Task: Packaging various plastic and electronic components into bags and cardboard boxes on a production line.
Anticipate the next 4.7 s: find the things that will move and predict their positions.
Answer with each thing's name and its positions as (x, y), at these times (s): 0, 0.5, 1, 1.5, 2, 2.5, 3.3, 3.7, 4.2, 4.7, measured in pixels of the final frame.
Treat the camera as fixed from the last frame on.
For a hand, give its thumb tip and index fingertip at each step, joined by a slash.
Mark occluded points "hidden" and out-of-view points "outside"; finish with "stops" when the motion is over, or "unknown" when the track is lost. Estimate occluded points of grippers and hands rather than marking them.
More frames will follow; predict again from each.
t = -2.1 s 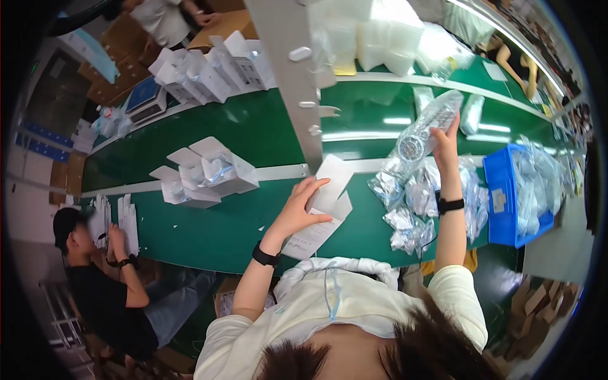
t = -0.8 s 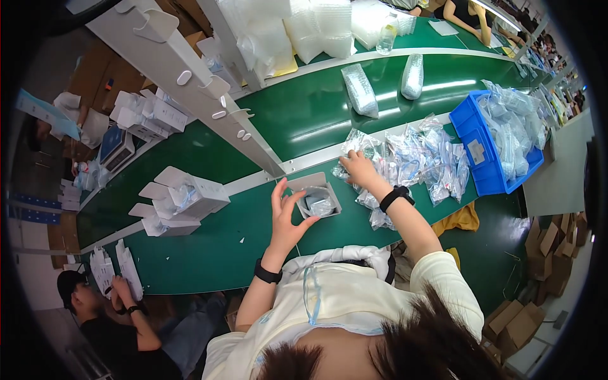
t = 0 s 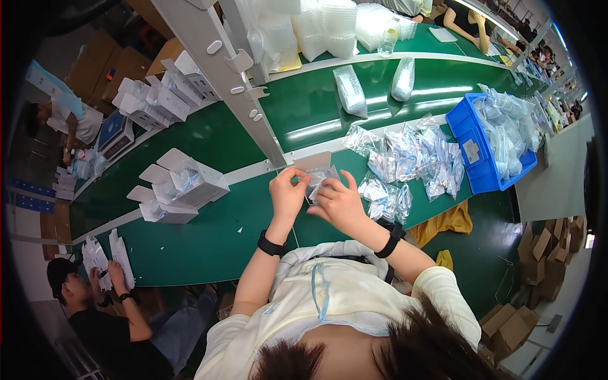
white carton: (317, 178) (253, 210) (175, 240) (175, 233) (185, 218) stops
bubble-wrapped handheld fan: (351, 91) (351, 91) (312, 129) (318, 158) stops
bubble-wrapped handheld fan: (403, 79) (403, 79) (403, 79) (377, 82) (318, 134) (348, 144) (309, 152) stops
small clear bag with white part: hidden hidden hidden hidden hidden hidden hidden hidden (489, 98) (530, 206)
left hand: (307, 177)/(302, 177) (236, 215)/(232, 216) (156, 250)/(148, 249) (172, 246)/(161, 246) (171, 250)/(158, 246) (325, 196)/(327, 180) (330, 202)/(328, 182) (331, 201)/(327, 185) (381, 182)/(377, 166) (425, 220)/(435, 208)
right hand: (318, 205)/(319, 195) (337, 106)/(348, 85) (318, 160)/(316, 142) (375, 90)/(380, 79) (329, 154)/(318, 139) (366, 161)/(370, 136) (485, 171)/(492, 167) (484, 118)/(485, 102) (496, 109)/(496, 103) (527, 219)/(527, 216)

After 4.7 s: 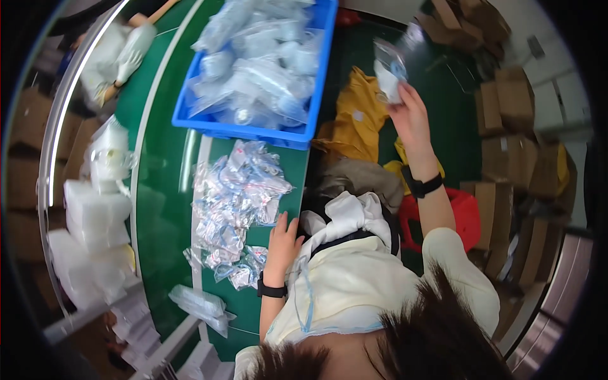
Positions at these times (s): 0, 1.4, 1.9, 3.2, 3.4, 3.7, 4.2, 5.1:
small clear bag with white part: (389, 71) (411, 176) (347, 25) hidden hidden hidden hidden hidden
bubble-wrapped handheld fan: hidden hidden hidden (128, 170) (176, 268) (218, 291) (213, 289) (222, 294)
bubble-wrapped handheld fan: hidden hidden hidden outside (272, 14) (224, 228) (211, 267) (211, 269)
left hand: (300, 237)/(294, 218) (317, 228)/(312, 213) (269, 222)/(262, 197) (145, 170)/(133, 165) (181, 265)/(172, 261) (226, 286)/(217, 290) (221, 285)/(208, 291) (205, 88)/(173, 74)
right hand: (402, 93)/(399, 86) (416, 185)/(417, 180) (350, 30)/(354, 27) outside (282, 1)/outside (210, 234)/(203, 223) (215, 255)/(198, 246) (196, 50)/(189, 39)

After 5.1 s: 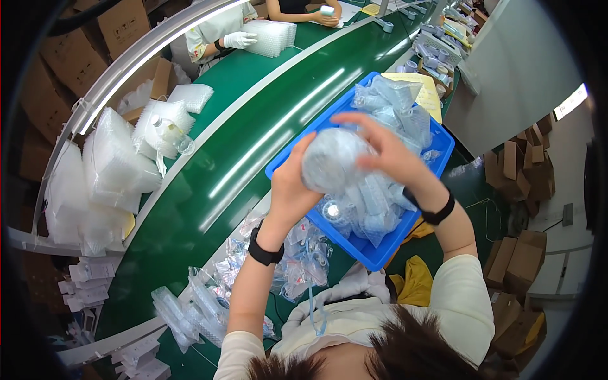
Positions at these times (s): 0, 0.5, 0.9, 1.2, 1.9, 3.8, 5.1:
bubble-wrapped handheld fan: (334, 161) (279, 201) (262, 217) (234, 229) outside (190, 343) (182, 353)
bubble-wrapped handheld fan: hidden (385, 83) (301, 203) (276, 219) outside (180, 348) (191, 344)
bubble-wrapped handheld fan: hidden hidden (417, 125) (411, 116) (475, 210) (234, 297) (234, 297)
left hand: (330, 178)/(309, 138) (269, 198)/(285, 179) (252, 223)/(270, 190) (225, 235)/(241, 207) outside (189, 347)/(180, 335) (187, 366)/(176, 351)
right hand: (357, 148)/(344, 112) (393, 94)/(397, 81) (341, 200)/(329, 168) (420, 128)/(424, 113) (508, 198)/(489, 169) unknown

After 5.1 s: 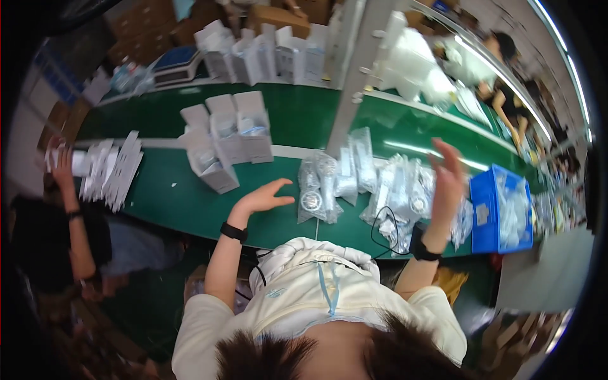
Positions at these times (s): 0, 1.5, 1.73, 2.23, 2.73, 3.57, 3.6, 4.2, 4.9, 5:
bubble-wrapped handheld fan: (310, 190) (343, 199) (346, 197) (346, 197) (346, 197) (346, 197) (346, 197) (338, 189) (339, 157) (326, 153)
white carton: hidden hidden hidden (177, 200) (180, 185) (329, 177) (331, 175) (286, 162) (307, 172) (303, 168)
left hand: (294, 204)/(293, 182) (345, 199)/(332, 171) (314, 197)/(309, 188) (238, 217)/(239, 214) (191, 197)/(173, 178) (307, 244)/(290, 187) (310, 239)/(294, 181) (288, 190)/(272, 158) (309, 195)/(287, 175) (307, 197)/(285, 178)
right hand: (448, 179)/(454, 157) (407, 227)/(423, 221) (394, 242)/(409, 235) (432, 250)/(445, 248) (455, 220)/(466, 214) (311, 225)/(335, 172) (315, 224)/(338, 172) (327, 200)/(340, 175) (352, 150)/(379, 141) (319, 158)/(342, 142)

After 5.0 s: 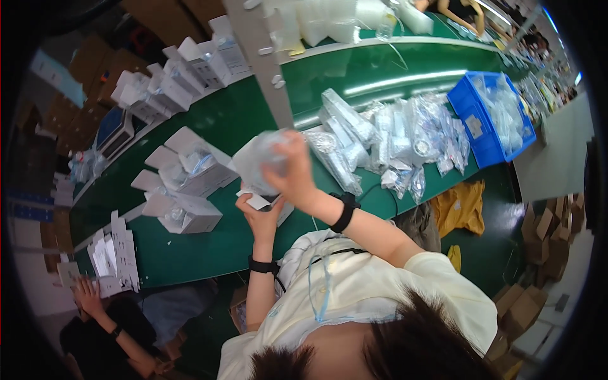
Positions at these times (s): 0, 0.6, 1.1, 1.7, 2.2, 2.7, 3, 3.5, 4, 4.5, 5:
bubble-wrapped handheld fan: (350, 117) (350, 117) (350, 117) (350, 117) (350, 117) (336, 109) (340, 113) stops
bubble-wrapped handheld fan: (269, 161) (286, 178) (284, 178) hidden hidden hidden hidden hidden hidden hidden hidden
bubble-wrapped handheld fan: (334, 161) (334, 161) (334, 161) (334, 161) (334, 161) (334, 161) (319, 146) (323, 158) (352, 140) (345, 183) (291, 161)
white carton: (261, 180) (284, 172) (283, 176) (277, 174) (202, 200) (207, 203) stops
small clear accessory bag: (392, 179) (390, 172) (376, 160) (271, 182) hidden hidden hidden hidden hidden hidden hidden
white carton: hidden hidden hidden (175, 260) (175, 260) (170, 264) (207, 227) (289, 193) (302, 183) (319, 197) (288, 172)
left hand: (284, 200)/(253, 195) (299, 191)/(269, 178) (285, 186)/(277, 181) (269, 184)/(262, 184) (189, 211)/(178, 206) (177, 268)/(159, 275) (239, 244)/(184, 250) (291, 189)/(272, 159) (308, 196)/(293, 157) (329, 203)/(301, 170) (304, 196)/(266, 185)
right hand: (267, 167)/(280, 141) (386, 186)/(387, 170) (388, 156)/(395, 141) (303, 200)/(296, 191) (335, 172)/(330, 169) (331, 131)/(333, 118) (325, 167)/(326, 138) (334, 188)/(337, 157) (381, 152)/(361, 125) (333, 175)/(316, 166) (398, 172)/(401, 161)

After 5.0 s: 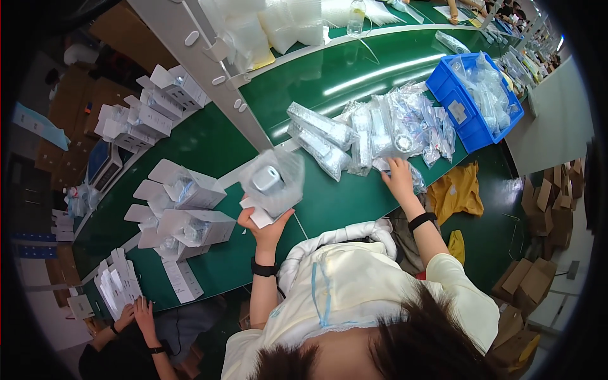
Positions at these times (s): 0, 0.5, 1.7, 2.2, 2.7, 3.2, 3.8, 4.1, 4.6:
bubble-wrapped handheld fan: (322, 124) (322, 124) (322, 124) (322, 124) (322, 124) (311, 127) (317, 138) (281, 169) (299, 190)
bubble-wrapped handheld fan: (271, 180) (261, 201) hidden hidden hidden hidden hidden hidden hidden
white carton: (273, 187) (257, 194) (263, 184) (227, 188) (222, 192) stops
white carton: (182, 279) (182, 279) (182, 279) (159, 295) (294, 183) (303, 163) (286, 175) (263, 171) (296, 189)
left hand: (292, 209)/(252, 204) (277, 205)/(248, 196) (175, 262)/(155, 267) (182, 296)/(149, 314) (317, 218)/(274, 181) (313, 194)/(292, 166) (310, 189)/(280, 183) (306, 193)/(274, 191) (307, 208)/(274, 192)
right hand: (386, 171)/(388, 160) (402, 166)/(400, 156) (287, 208)/(281, 158) (248, 209)/(247, 177) (320, 197)/(306, 161) (317, 136)/(317, 116) (320, 132)/(352, 110) (286, 187)/(279, 167) (423, 113)/(432, 106)

